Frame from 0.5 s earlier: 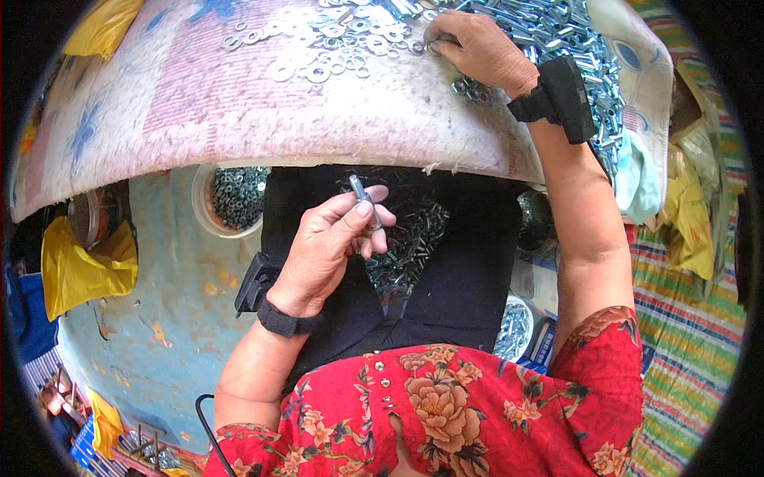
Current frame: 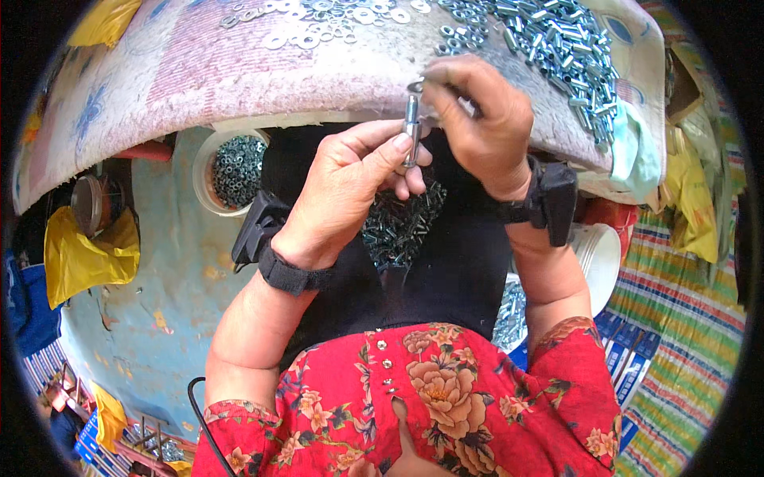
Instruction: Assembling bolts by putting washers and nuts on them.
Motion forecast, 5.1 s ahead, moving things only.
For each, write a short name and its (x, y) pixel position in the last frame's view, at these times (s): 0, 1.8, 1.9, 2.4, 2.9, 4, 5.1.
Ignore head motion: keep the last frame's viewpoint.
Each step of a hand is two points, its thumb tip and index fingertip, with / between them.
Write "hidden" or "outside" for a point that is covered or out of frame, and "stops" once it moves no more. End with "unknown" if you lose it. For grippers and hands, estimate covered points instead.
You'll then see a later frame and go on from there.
silver sleeve bolt: (412, 126) (399, 120) (407, 118) (440, 89) (424, 92) (430, 142) (417, 114)
flat silver washer: (417, 86) (397, 124) (406, 120) (438, 94) (424, 93) (433, 142) (418, 111)
small spring washer: hidden hidden hidden (450, 64) (426, 90) hidden hidden
silver hex nut: (446, 31) (446, 31) (446, 31) (446, 31) (449, 32) (441, 139) (443, 111)
left hand: (408, 138)/(425, 132) (397, 140)/(408, 133) (404, 135)/(415, 126) (441, 105)/(453, 105) (423, 112)/(429, 102) (424, 159)/(426, 143) (407, 132)/(416, 126)
right hand: (430, 88)/(435, 81) (475, 64)/(478, 56) (467, 55)/(477, 53) (458, 75)/(458, 66) (459, 37)/(457, 30) (454, 134)/(464, 126) (444, 135)/(444, 95)

